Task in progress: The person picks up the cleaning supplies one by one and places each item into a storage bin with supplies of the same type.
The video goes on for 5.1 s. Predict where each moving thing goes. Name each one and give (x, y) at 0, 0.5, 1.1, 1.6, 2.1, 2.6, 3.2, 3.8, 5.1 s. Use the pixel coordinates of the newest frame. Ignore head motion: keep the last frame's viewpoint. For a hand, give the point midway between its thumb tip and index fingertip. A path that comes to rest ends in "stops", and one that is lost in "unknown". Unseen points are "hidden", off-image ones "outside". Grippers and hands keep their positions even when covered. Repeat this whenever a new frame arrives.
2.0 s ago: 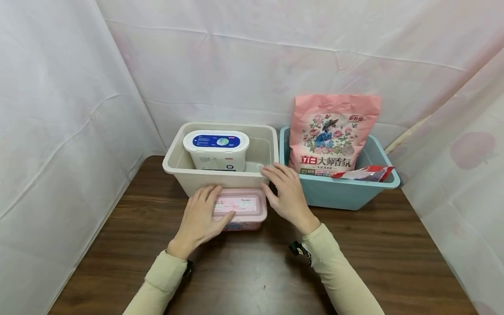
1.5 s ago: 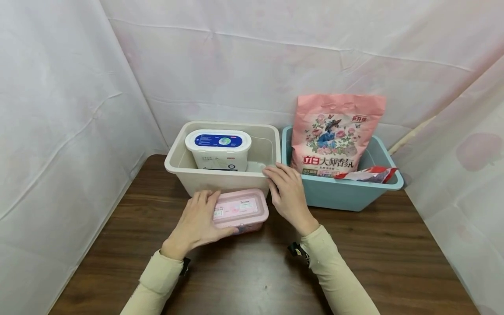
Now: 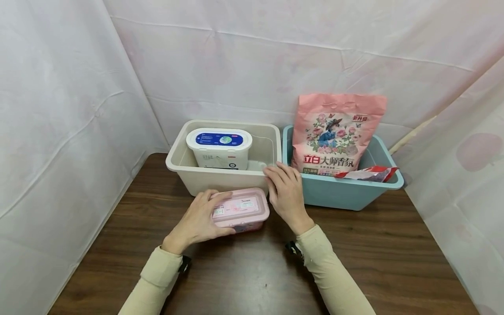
pink lidded plastic box: (237, 211) (236, 212) (237, 212) (235, 215) (231, 214) (223, 210) (219, 209) (217, 205) (214, 190)
left hand: (231, 214) (230, 213) (231, 214) (229, 217) (225, 217) (216, 214) (211, 213) (207, 209) (203, 195)

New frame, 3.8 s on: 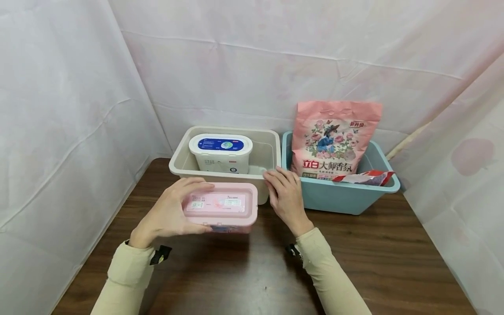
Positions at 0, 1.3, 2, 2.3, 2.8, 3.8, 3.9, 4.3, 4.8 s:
pink lidded plastic box: (218, 207) (216, 191) (216, 184) (217, 182) (217, 179) (211, 163) (211, 163) (209, 157) (211, 150)
left hand: (209, 211) (205, 197) (205, 189) (208, 186) (208, 182) (202, 165) (201, 164) (201, 158) (203, 153)

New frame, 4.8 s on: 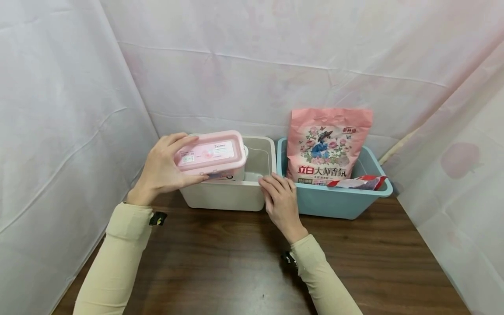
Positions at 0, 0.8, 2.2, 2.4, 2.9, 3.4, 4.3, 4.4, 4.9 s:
pink lidded plastic box: (207, 156) (209, 153) (218, 160) (220, 165) (220, 168) (220, 170) (221, 171) (221, 172) (220, 176)
left hand: (199, 159) (201, 155) (209, 161) (211, 166) stops

